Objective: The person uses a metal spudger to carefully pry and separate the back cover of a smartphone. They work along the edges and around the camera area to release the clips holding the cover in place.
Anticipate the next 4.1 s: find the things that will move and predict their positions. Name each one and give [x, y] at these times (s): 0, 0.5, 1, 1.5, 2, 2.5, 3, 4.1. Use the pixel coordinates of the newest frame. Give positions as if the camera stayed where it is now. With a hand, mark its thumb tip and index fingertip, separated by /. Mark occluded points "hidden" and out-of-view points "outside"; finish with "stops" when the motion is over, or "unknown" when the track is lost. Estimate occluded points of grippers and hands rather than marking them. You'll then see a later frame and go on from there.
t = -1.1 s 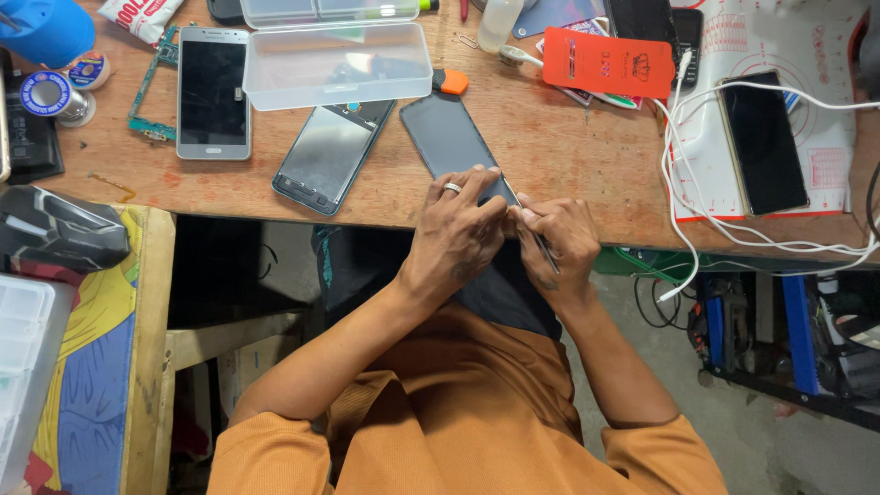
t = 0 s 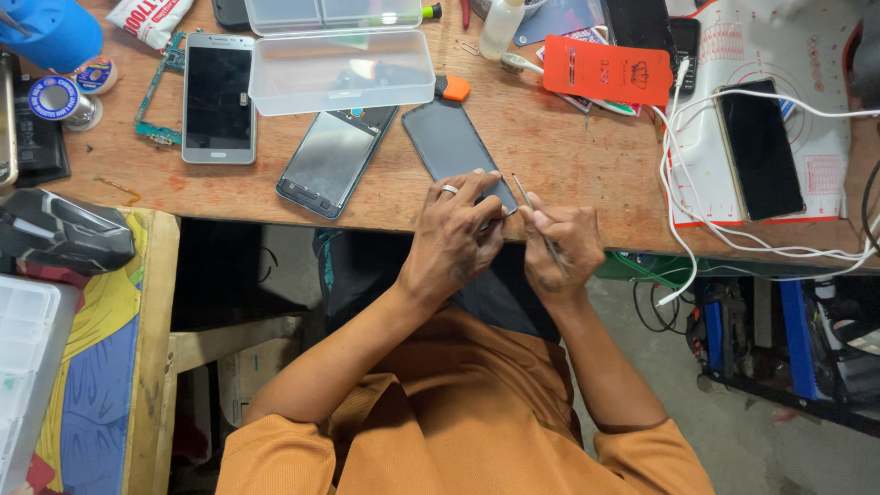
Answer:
thin metal spudger: [539, 223] [585, 221] [583, 231] [576, 223] [543, 230] [539, 229] stops
left hand: [500, 224]/[498, 210] [527, 210]/[519, 172] [521, 202]/[504, 212] [488, 259]/[453, 255] [497, 199]/[487, 155] [500, 203]/[487, 159] stops
right hand: [524, 210]/[539, 227] [568, 211]/[588, 214] [564, 227]/[586, 230] [555, 209]/[567, 210] [522, 213]/[532, 211] stops

